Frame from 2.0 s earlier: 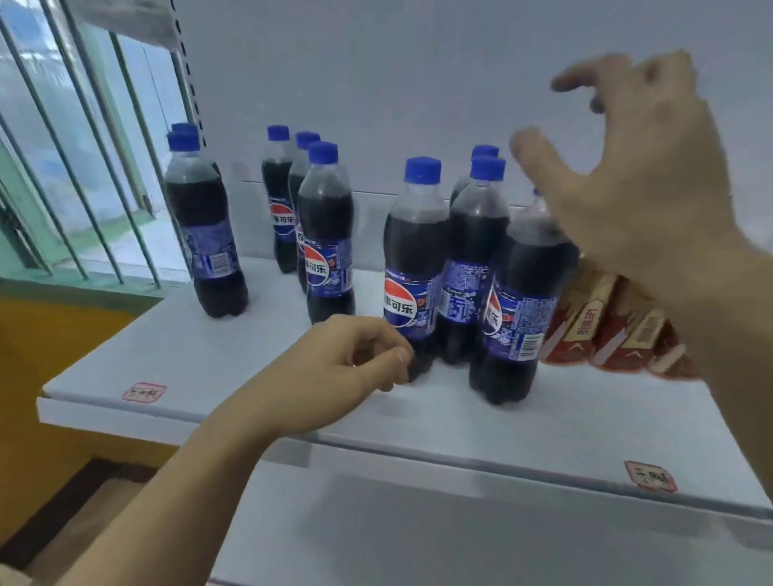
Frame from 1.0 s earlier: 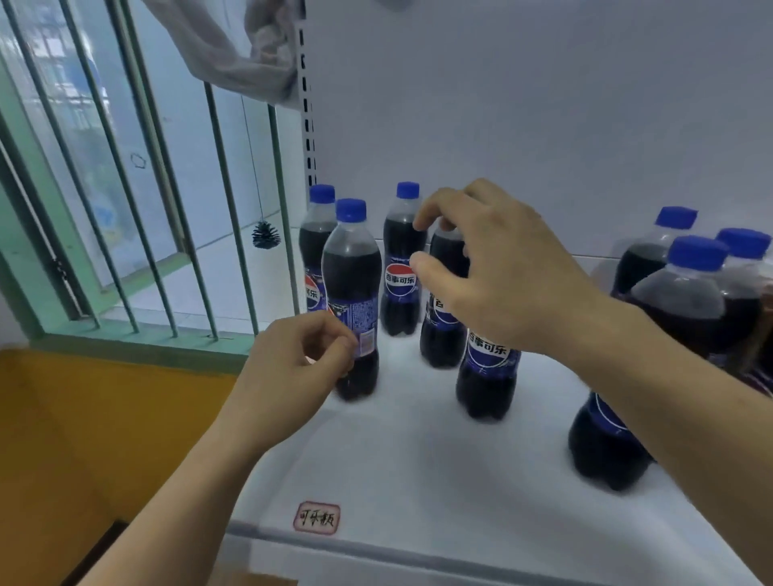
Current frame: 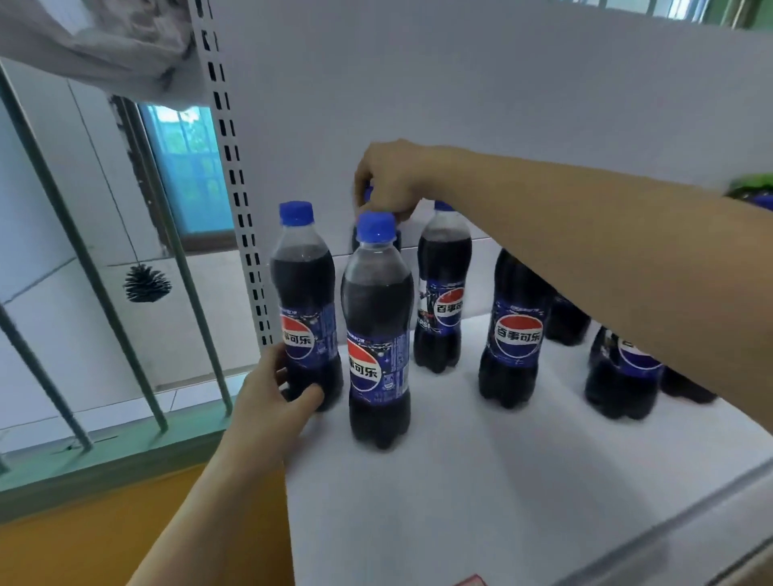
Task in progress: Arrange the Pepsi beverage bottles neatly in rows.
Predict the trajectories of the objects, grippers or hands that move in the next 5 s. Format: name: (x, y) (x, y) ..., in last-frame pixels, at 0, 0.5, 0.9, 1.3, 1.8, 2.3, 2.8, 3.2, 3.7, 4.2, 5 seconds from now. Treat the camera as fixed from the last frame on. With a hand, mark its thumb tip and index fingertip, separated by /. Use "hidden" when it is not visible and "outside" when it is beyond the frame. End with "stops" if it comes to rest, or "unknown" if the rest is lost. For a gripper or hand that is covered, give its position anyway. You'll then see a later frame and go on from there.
Pepsi bottle: (306, 308) (334, 275) (335, 268) stops
Pepsi bottle: (378, 332) (378, 332) (378, 332) (378, 332) (378, 332) (380, 300) (365, 291) (365, 288) (367, 292) (367, 290) (360, 285)
Pepsi bottle: (368, 260) (399, 258) stops
Pepsi bottle: (442, 288) (442, 288) (448, 279) (439, 263) stops
Pepsi bottle: (519, 312) (519, 312) (519, 312) (519, 312) (519, 312) (519, 312) (519, 312) (522, 303) (447, 291) (419, 286) (424, 286)
Pepsi bottle: (634, 338) (634, 338) (634, 338) (634, 338) (634, 338) (634, 338) (634, 338) (634, 338) (634, 338) (634, 338) (637, 308)
left hand: (319, 393)/(305, 345) (363, 350)/(333, 318) (363, 328)/(336, 318) (360, 327)/(337, 318) (321, 323)/(310, 319) (394, 406)/(364, 324) (375, 374)/(347, 337) (377, 376)/(348, 334) (376, 375)/(348, 334) (377, 373)/(348, 328) (490, 362)/(492, 367)
right hand: (375, 218)/(370, 214) (376, 201)/(386, 184) (432, 205)/(445, 202) (424, 201)/(438, 200) (370, 137)/(389, 155) (356, 227)/(355, 223) (358, 217)/(344, 200) (493, 220)/(523, 217) (427, 214)/(438, 214) (389, 210)/(403, 207) (628, 231)/(643, 231)

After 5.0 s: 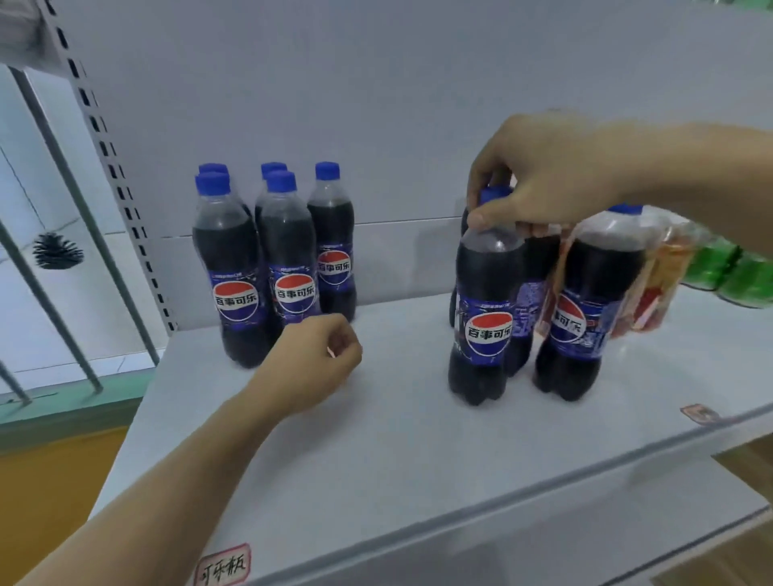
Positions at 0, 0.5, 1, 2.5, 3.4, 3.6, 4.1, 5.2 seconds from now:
Pepsi bottle: (488, 300) (359, 262) (347, 261) stops
Pepsi bottle: (465, 266) (465, 266) (465, 266) (230, 296) stops
Pepsi bottle: (529, 290) (529, 290) (529, 290) (529, 290) (487, 278) (416, 245) (321, 282) (308, 284)
left hand: (354, 345)/(355, 350) (356, 358)/(358, 350) (345, 359)/(355, 348) (260, 376)/(228, 337) (462, 373)/(433, 299) (454, 355)/(391, 291) (329, 418)/(321, 416) (315, 411)/(329, 379)
right hand: (463, 219)/(482, 220) (340, 191)/(352, 195) (389, 143)/(405, 139) (181, 212)/(178, 193) (469, 196)/(468, 199) (385, 133)/(400, 146) (262, 184)/(290, 197) (237, 200)/(285, 197)

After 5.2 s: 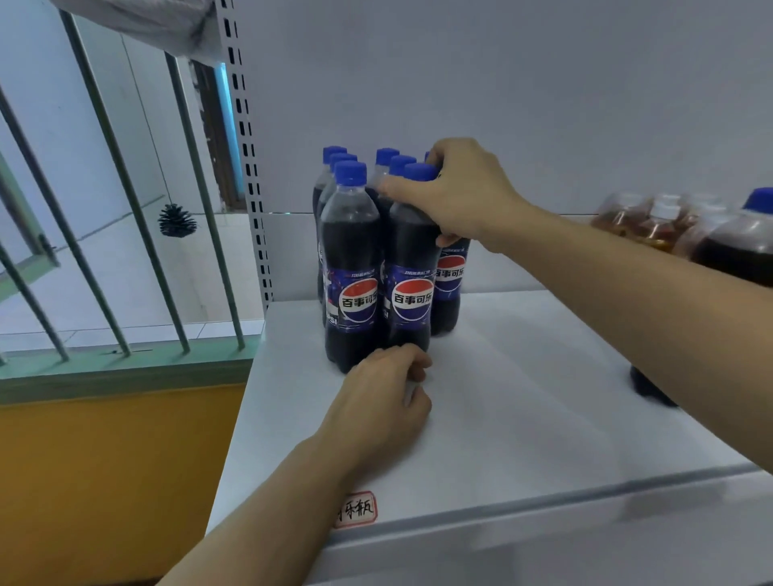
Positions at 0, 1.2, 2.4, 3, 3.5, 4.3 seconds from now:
Pepsi bottle: (353, 268) (353, 268) (353, 268) (351, 267) (348, 269) (334, 275)
Pepsi bottle: (713, 290) (714, 284) (469, 268) (467, 268) (465, 268) (459, 272)
left hand: (418, 385)/(431, 357) (690, 382)/(643, 342) (374, 374)/(323, 370) (368, 366)/(327, 320) (374, 362)/(337, 328) (281, 248)/(309, 266)
right hand: (378, 178)/(415, 179) (690, 295)/(745, 258) (450, 310)/(479, 241) (443, 346)/(464, 291) (442, 342)/(463, 291) (492, 227)/(466, 233)

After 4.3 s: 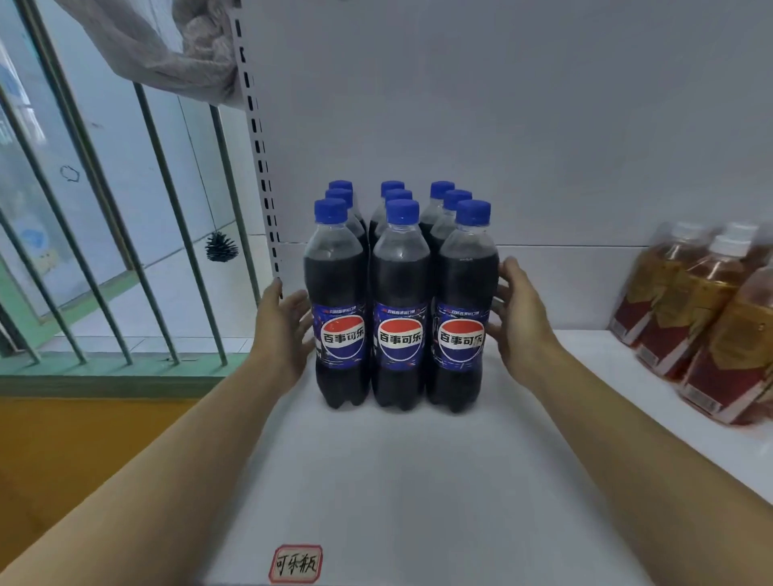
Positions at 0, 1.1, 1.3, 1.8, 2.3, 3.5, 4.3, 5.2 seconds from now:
left hand: (282, 278)/(316, 294) (320, 295)/(347, 318) (323, 293)/(350, 317) (319, 297)/(349, 319) (319, 304)/(355, 323) (315, 309)/(360, 311) (312, 308)/(359, 312) (331, 289)/(354, 311)
right hand: (499, 261)/(474, 265) (471, 288)/(444, 313) (474, 288)/(444, 313) (478, 287)/(448, 312) (504, 287)/(469, 294) (510, 298)/(453, 323) (502, 299)/(451, 310) (479, 286)/(445, 311)

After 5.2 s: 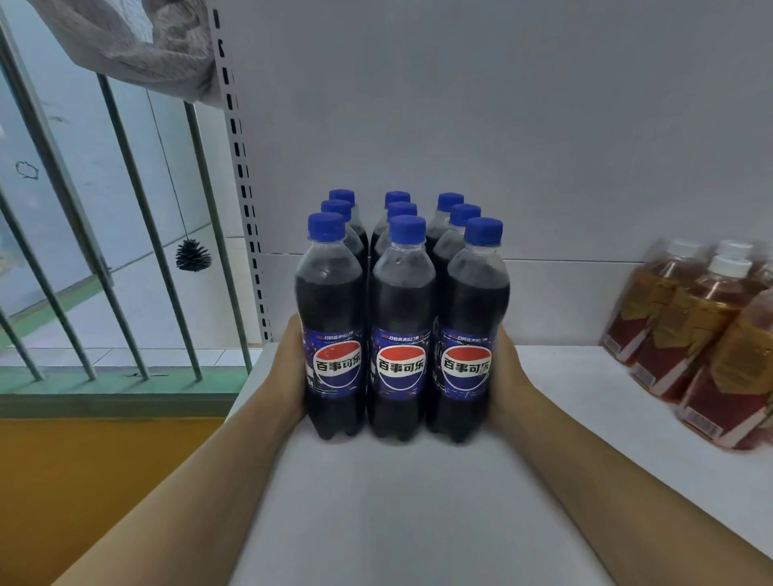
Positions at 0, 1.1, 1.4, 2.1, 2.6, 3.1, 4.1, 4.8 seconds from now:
Pepsi bottle: (331, 326) (333, 323) (336, 321) (345, 336) hidden hidden hidden hidden
Pepsi bottle: (401, 329) (401, 326) (404, 325) (394, 351) stops
orange energy drink bottle: hidden hidden outside outside outside outside (766, 365) (772, 364)
left hand: (317, 306)/(342, 331) (384, 428)/(344, 351) (380, 434)/(337, 360) (693, 519)/(600, 412) (710, 308)/(648, 321) (706, 316)/outside (693, 313)/(772, 331) (739, 304)/(727, 310)
right hand: (475, 304)/(440, 330) (406, 418)/(453, 341) (408, 420)/(467, 334) (676, 486)/(668, 420) outside outside outside outside

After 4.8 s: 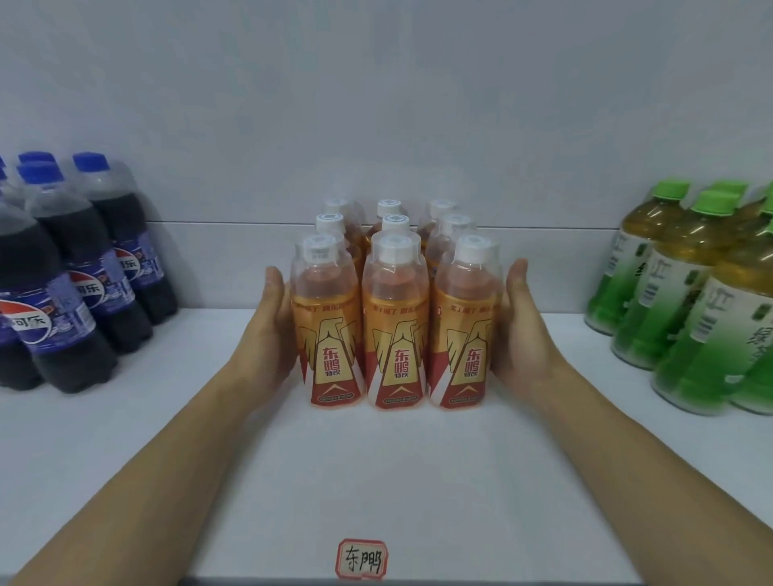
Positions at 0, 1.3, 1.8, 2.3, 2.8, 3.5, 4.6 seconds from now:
left hand: (284, 260)/(343, 270) (357, 400)/(343, 335) (359, 399)/(345, 334) (365, 399)/(350, 326) (364, 396)/(347, 323) (363, 395)/(346, 321) (252, 265)/(297, 291)
right hand: (515, 255)/(451, 261) (376, 322)/(361, 225) (448, 291)/(513, 222) (423, 378)/(446, 320) (431, 364)/(445, 321) (433, 367)/(452, 317) (532, 268)/(500, 266)

